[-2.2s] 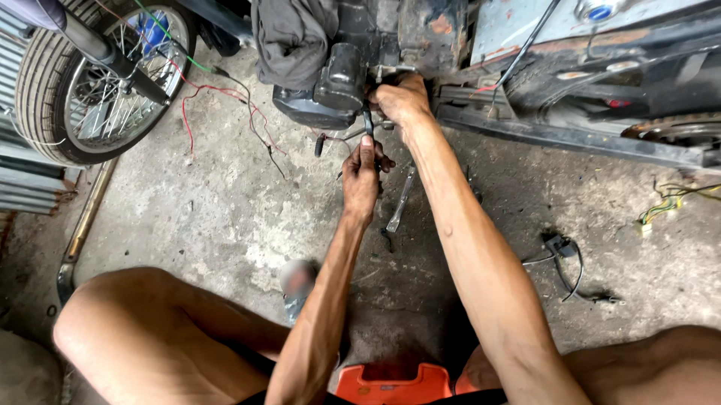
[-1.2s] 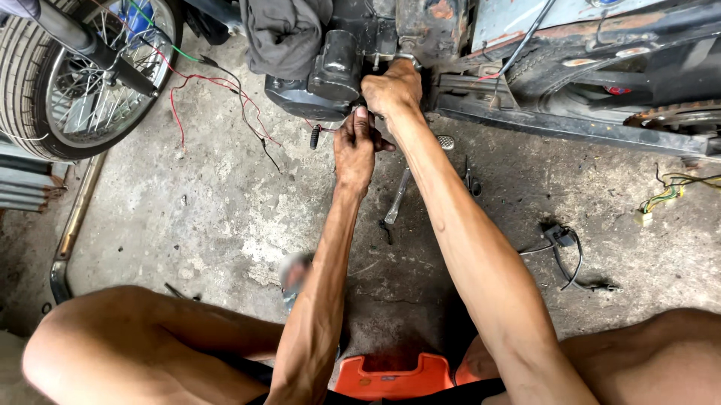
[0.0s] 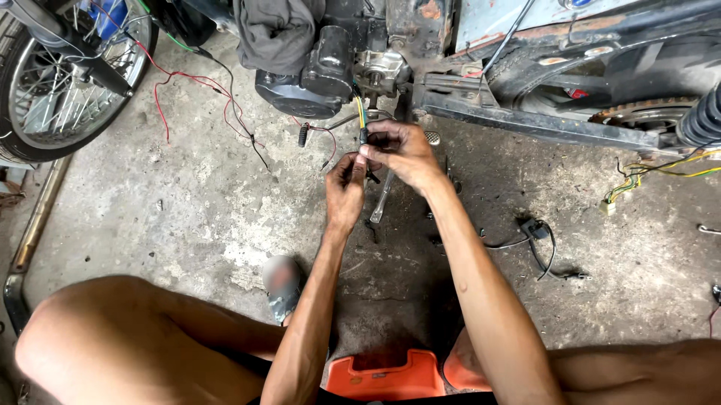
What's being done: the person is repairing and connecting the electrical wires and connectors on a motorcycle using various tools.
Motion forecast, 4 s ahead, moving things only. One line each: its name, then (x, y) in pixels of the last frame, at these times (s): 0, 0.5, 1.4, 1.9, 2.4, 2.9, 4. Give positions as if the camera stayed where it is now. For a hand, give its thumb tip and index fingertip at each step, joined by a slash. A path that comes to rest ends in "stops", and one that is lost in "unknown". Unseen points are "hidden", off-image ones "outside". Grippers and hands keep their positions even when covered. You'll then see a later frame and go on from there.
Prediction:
multicolored wire harness with white connector: (362, 121) (367, 120) (374, 124) (371, 126) (367, 128) (356, 129) (374, 134)
strip of black wire-wrapping tape: (363, 137) (371, 137) (382, 137) (377, 143) (382, 151) (367, 156) (379, 151)
left hand: (361, 156)/(376, 158) (358, 131)/(364, 126) (367, 122)/(369, 121) (372, 136)/(368, 122) (367, 133)/(363, 124) (346, 128)/(354, 127) (374, 151)/(373, 130)
right hand: (362, 154)/(363, 131) (361, 147)/(372, 135) (386, 149)/(384, 142) (379, 152)/(382, 140) (377, 154)/(381, 143) (365, 165)/(369, 154) (449, 194)/(461, 196)

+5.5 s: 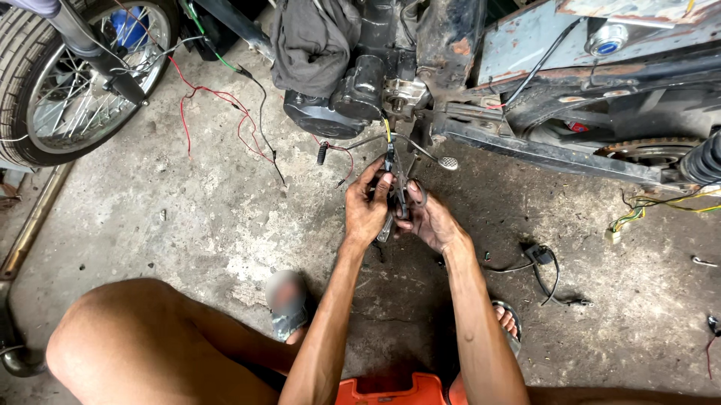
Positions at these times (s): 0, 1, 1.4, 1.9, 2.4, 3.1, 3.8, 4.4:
multicolored wire harness with white connector: (389, 141) (390, 145) (390, 145) (392, 145) (391, 144) (397, 140) (372, 154) (384, 151)
black-handled scissors: (402, 191) (408, 198) (409, 200) (412, 203) (412, 203) (410, 183) (483, 153) (421, 129)
strip of black wire-wrapping tape: (389, 160) (391, 166) (391, 167) (393, 167) (393, 166) (397, 164) (369, 176) (387, 169)
left hand: (390, 178)/(388, 159) (398, 189)/(389, 163) (397, 188)/(386, 163) (403, 192)/(392, 163) (403, 193)/(392, 162) (398, 191)/(397, 160) (373, 200)/(385, 183) (386, 188)/(387, 186)
right hand: (410, 182)/(398, 204) (418, 191)/(411, 217) (414, 195)/(411, 216) (415, 205)/(420, 225) (416, 204)/(422, 227) (411, 190)/(409, 202) (500, 156)/(453, 162) (395, 145)/(426, 128)

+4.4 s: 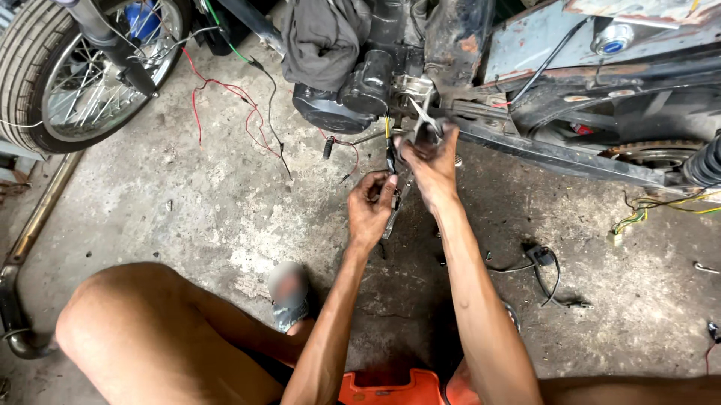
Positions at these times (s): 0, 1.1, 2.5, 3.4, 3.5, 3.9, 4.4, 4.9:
multicolored wire harness with white connector: (389, 144) (381, 165) (395, 149) (388, 141) (387, 143) (382, 149) (387, 147) (387, 142)
black-handled scissors: (426, 121) (410, 121) (416, 120) (403, 125) (404, 128) (395, 148) (405, 152) (385, 181)
strip of black wire-wrapping tape: (391, 162) (379, 171) (398, 168) (378, 184) (360, 197) (369, 185) (361, 165) (359, 168)
left hand: (390, 181)/(390, 179) (375, 142)/(375, 143) (378, 150)/(388, 150) (355, 186)/(353, 179) (342, 201)/(343, 193) (360, 203)/(369, 191) (353, 183)/(359, 180) (350, 183)/(357, 191)
right hand: (400, 138)/(431, 123) (382, 129)/(413, 115) (397, 128)/(420, 111) (383, 142)/(410, 123) (387, 141)/(415, 123) (379, 163)/(401, 144) (384, 162)/(412, 146) (373, 191)/(389, 170)

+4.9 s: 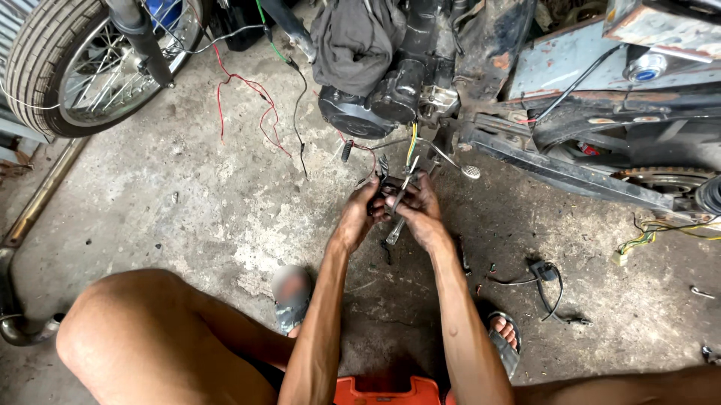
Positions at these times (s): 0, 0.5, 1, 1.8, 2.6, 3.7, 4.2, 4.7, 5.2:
multicolored wire harness with white connector: (411, 149) (429, 153) (426, 158) (422, 157) (422, 154) (410, 160) (419, 128) (426, 144) (433, 141)
black-handled scissors: (404, 187) (444, 184) (443, 189) (440, 212) (434, 204) (454, 180) (456, 170) (478, 164) (467, 165)
strip of black wire-wrapping tape: (383, 172) (343, 186) (348, 194) (354, 207) stops
left hand: (373, 186)/(379, 195) (350, 199)/(353, 200) (375, 181)/(370, 173) (419, 184)/(422, 168) (423, 181)/(426, 166) (397, 175)/(400, 178) (424, 139)/(419, 135) (426, 130)/(425, 128) (441, 123)/(416, 124)
right hand: (392, 196)/(409, 176) (425, 196)/(442, 176) (426, 202)/(438, 180) (443, 223)/(430, 229) (435, 207)/(426, 216) (446, 188)/(434, 184) (448, 179)/(440, 185) (466, 166)/(452, 181) (458, 170)/(448, 184)

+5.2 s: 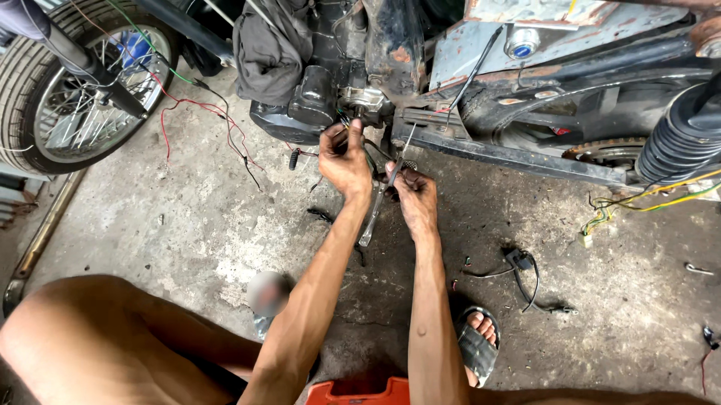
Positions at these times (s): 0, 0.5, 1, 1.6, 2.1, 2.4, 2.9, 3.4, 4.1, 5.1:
multicolored wire harness with white connector: (360, 139) (358, 142) (350, 137) (350, 142) (352, 144) (347, 145) (354, 150) (347, 150) (340, 152) (341, 153)
black-handled scissors: (400, 160) (387, 157) (369, 161) (377, 160) (381, 163) (384, 164) (391, 164) (392, 167) (399, 195) (431, 236)
left hand: (364, 122)/(342, 126) (341, 128)/(351, 127) (354, 133)/(343, 127) (332, 128)/(336, 128) (339, 122)/(342, 125) (341, 130)/(343, 135) (336, 113)/(347, 117) (339, 128)/(352, 132) (340, 157)/(354, 158) (348, 181)/(357, 170)
right hand: (390, 166)/(385, 180) (373, 164)/(373, 167) (362, 171)/(364, 175) (365, 169)/(366, 180) (371, 171)/(375, 182) (372, 171)/(375, 180) (380, 176)/(382, 181) (380, 180)/(383, 179) (383, 211)/(395, 204) (425, 248)/(439, 255)

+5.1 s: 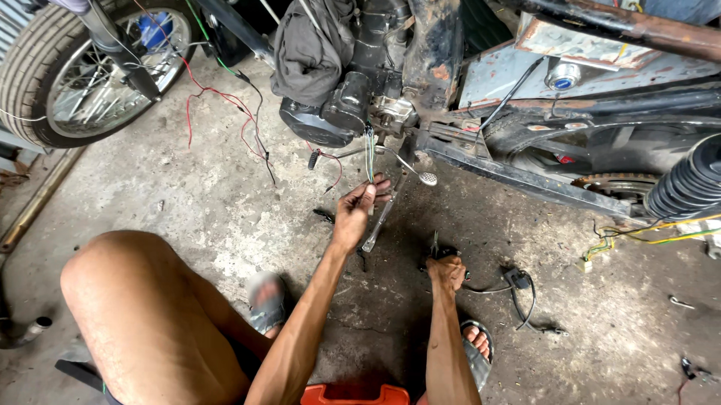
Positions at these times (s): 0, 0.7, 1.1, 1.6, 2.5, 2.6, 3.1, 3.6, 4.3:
multicolored wire harness with white connector: (370, 161) (376, 164) (386, 188) (389, 163) (392, 158) (393, 158) (398, 158) (400, 160) (404, 161)
left hand: (374, 189)/(383, 179) (389, 201)/(394, 192) (404, 199)/(407, 192) (414, 197)/(413, 189) (367, 136)/(370, 133) (371, 137)/(372, 130) (378, 141)/(375, 136) (367, 133)/(371, 136) (376, 127)/(373, 136)
right hand: (430, 261)/(443, 270) (458, 181)/(449, 188) (373, 144)/(379, 133) (384, 136)/(383, 136) (387, 125)/(384, 128) (387, 130)/(386, 124) (380, 130)/(384, 127) (380, 131)/(378, 126) (379, 135)/(379, 138)

